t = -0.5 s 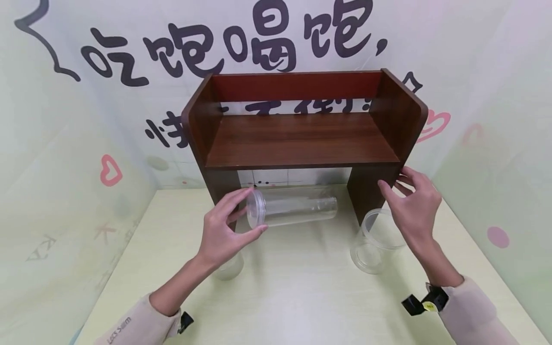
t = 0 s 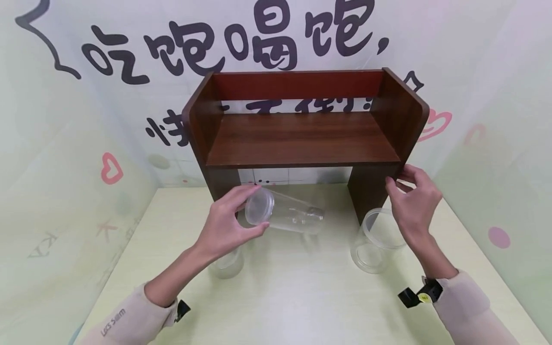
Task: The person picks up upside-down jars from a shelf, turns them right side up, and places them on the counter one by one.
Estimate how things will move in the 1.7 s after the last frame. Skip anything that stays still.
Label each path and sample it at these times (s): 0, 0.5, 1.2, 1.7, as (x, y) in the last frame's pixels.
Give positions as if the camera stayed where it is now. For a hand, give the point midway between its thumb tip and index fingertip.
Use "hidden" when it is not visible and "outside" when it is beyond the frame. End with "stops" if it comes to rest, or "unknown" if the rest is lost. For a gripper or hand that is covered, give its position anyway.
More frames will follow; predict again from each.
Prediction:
tall clear plastic jar with lid: (285, 212) (287, 234) (285, 242) (284, 242)
left hand: (258, 206) (273, 216) (282, 228) (282, 228)

